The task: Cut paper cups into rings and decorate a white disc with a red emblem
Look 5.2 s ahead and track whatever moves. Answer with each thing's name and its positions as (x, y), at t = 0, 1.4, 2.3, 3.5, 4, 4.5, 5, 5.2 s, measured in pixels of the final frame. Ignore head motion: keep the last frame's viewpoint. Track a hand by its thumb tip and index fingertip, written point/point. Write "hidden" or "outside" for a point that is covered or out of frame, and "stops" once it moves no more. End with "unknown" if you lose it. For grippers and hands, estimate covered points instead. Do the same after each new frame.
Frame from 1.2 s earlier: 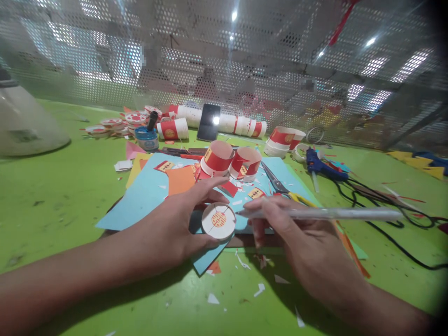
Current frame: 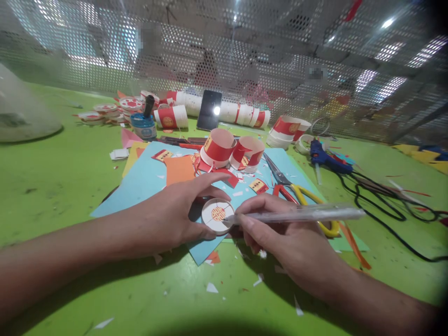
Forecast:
left hand: (223, 232)/(232, 178) (225, 232)/(232, 180) (226, 233)/(233, 183) (227, 233)/(233, 198) (228, 233)/(233, 197) (227, 235)/(235, 194) (228, 233)/(236, 187) (228, 236)/(235, 188)

